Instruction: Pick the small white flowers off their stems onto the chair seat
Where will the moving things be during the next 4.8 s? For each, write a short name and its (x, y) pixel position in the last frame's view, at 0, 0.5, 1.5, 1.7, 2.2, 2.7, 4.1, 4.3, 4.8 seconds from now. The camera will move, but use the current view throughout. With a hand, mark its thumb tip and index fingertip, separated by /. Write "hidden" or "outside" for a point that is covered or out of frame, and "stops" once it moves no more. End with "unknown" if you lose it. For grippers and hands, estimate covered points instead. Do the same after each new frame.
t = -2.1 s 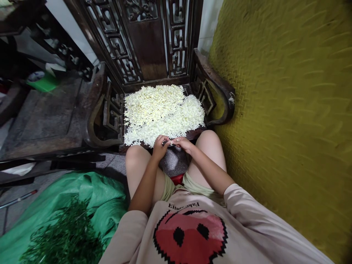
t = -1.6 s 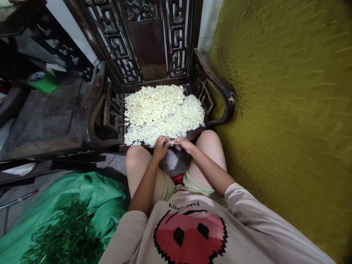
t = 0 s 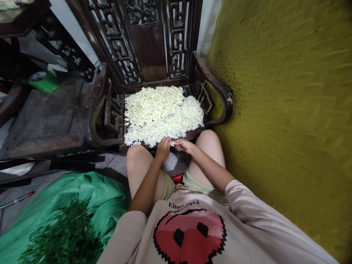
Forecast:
left hand: (170, 142)/(172, 144) (170, 140)/(171, 139) stops
right hand: (172, 144)/(173, 145) (172, 140)/(172, 141) (171, 138)/(170, 138) stops

